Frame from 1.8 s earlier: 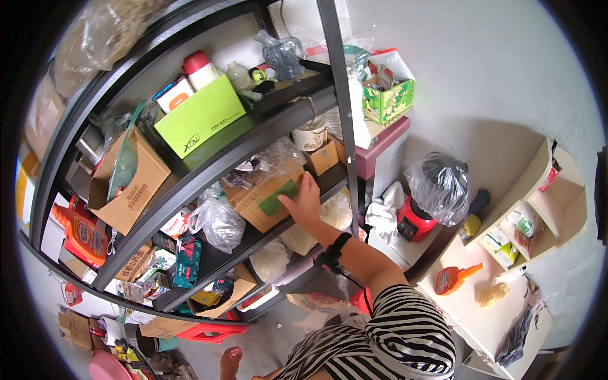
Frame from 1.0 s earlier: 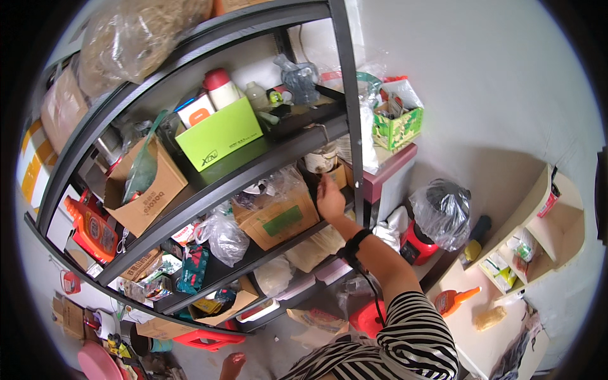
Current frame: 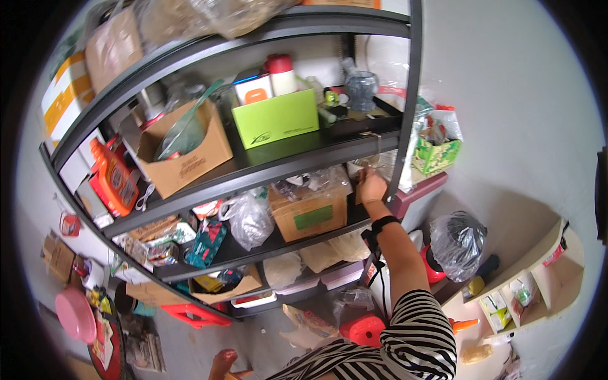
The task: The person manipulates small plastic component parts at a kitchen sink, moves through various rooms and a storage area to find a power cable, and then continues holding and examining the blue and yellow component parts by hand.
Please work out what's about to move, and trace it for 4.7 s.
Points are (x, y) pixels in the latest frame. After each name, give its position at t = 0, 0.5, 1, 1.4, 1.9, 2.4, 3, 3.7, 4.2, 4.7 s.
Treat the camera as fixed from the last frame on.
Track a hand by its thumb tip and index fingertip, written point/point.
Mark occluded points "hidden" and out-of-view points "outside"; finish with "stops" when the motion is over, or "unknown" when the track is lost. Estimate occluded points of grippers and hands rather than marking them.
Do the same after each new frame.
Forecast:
open cardboard box holding a green scoop: (185, 149) (185, 149) (185, 149) (181, 152) (184, 145) (186, 147) (178, 176) hidden hidden hidden
left hand: (235, 356)/(233, 352) (229, 378)/(226, 375) outside outside outside outside outside unknown
right hand: (362, 171)/(367, 175) (352, 204)/(359, 193) (353, 208)/(357, 201) (162, 186)/(154, 167) (160, 196)/(158, 187) (155, 201)/(151, 190) (138, 290)/(129, 277) unknown

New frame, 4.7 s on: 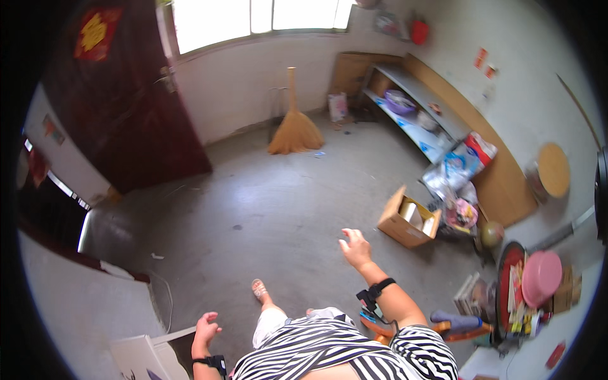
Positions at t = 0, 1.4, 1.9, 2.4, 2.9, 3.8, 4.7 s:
left hand: (215, 326)/(215, 313) (84, 226)/(86, 231) (66, 206)/(67, 210) (55, 219)/(57, 224) (47, 237)/(48, 242) (45, 241)/(46, 246) unknown
right hand: (342, 240)/(345, 231) (117, 155)/(117, 156) (105, 153)/(105, 154) unknown

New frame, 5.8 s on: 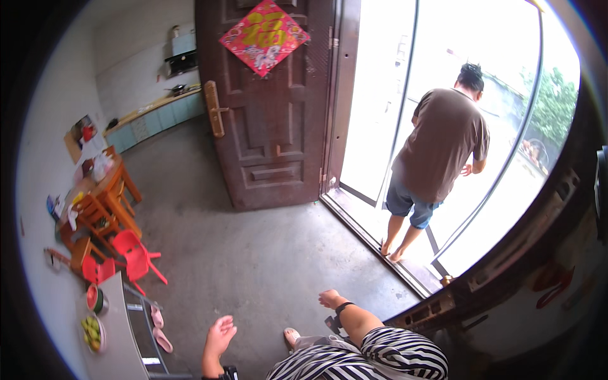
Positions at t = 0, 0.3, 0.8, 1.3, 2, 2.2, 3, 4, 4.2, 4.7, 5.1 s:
left gray mesh door curtain panel: (432, 81) (432, 81) (432, 81) (432, 81) (432, 81) (432, 81) (432, 81) (439, 87) (440, 83) (432, 72) (447, 86)
right gray mesh door curtain panel: (508, 123) (508, 123) (508, 123) (508, 123) (508, 123) (508, 123) (508, 123) (490, 134) (498, 130) (501, 124) (506, 131)
left hand: (235, 329)/(230, 319) (186, 296)/(184, 291) (162, 233)/(163, 230) (163, 240)/(163, 241) (184, 231)/(184, 235) (200, 206)/(200, 209) (329, 163)/(327, 166) (432, 116)/(432, 115) (434, 113)/(434, 111) (429, 116)/(427, 113) (442, 137)/(440, 133)
right hand: (319, 294)/(318, 296) (324, 254)/(322, 256) (294, 251)/(294, 252) (300, 250)/(300, 251) (308, 213)/(308, 215) (320, 224)/(320, 226) (428, 174)/(428, 176) (459, 130)/(459, 130) (468, 129)/(468, 129) (465, 130)/(466, 129) (466, 146)/(467, 144)

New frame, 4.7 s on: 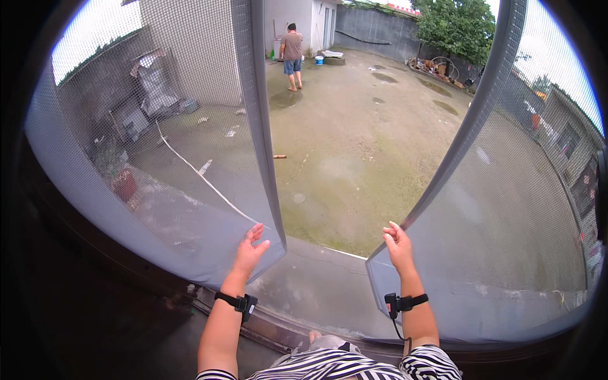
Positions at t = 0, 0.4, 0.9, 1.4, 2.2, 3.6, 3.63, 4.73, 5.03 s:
left gray mesh door curtain panel: (181, 152) (308, 262) (329, 234) (340, 222) (272, 150) stops
right gray mesh door curtain panel: (499, 209) (529, 282) (537, 284) (538, 272) (534, 287) hidden hidden hidden hidden
left hand: (270, 246)/(263, 228) (325, 283)/(317, 267) (344, 289)/(338, 274) (348, 291)/(341, 277) (224, 312)/(214, 303) outside outside outside outside
right hand: (388, 239)/(390, 228) (393, 268)/(393, 255) (382, 274)/(384, 257) (365, 289)/(364, 273) (358, 304)/(362, 305) (256, 320)/(257, 318) (259, 321)/(261, 321) outside unknown

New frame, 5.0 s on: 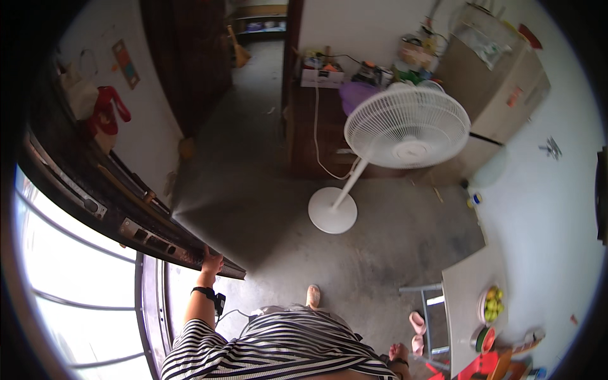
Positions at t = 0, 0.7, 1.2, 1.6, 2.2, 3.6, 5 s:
left hand: (221, 256)/(204, 245) (234, 271)/(225, 270) (200, 201)/(191, 204) (188, 178)/(181, 187) (201, 91)/(197, 93) (256, 66)/(256, 69) (270, 29)/(275, 31)
right hand: (399, 343)/(398, 344) (294, 189)/(294, 191) (282, 151)/(282, 153) (278, 125)/(278, 128) (282, 109)/(280, 111) (308, 85)/(306, 86) (290, 30)/(292, 31)

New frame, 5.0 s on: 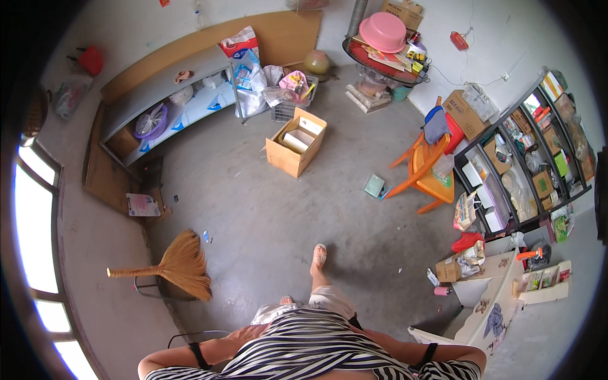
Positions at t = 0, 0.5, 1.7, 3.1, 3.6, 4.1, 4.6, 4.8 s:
small cardboard box with white power strip: (413, 7) (413, 7) (413, 7) (425, 5) (427, 6) (424, 12) (395, 69) (394, 77)
left hand: (264, 348)/(271, 325) (299, 263)/(306, 250) (364, 70)/(363, 68) (373, 60)/(368, 60) (372, 65)/(365, 64) (388, 52)/(383, 50) (390, 72)/(385, 77) (388, 84)/(382, 85)
right hand: (358, 349)/(352, 326) (388, 265)/(375, 247) (407, 97)/(406, 98) (429, 14)/(431, 9) (431, 14)/(432, 14) (431, 26)/(433, 25) (411, 79)/(413, 77) (412, 87)/(412, 86)

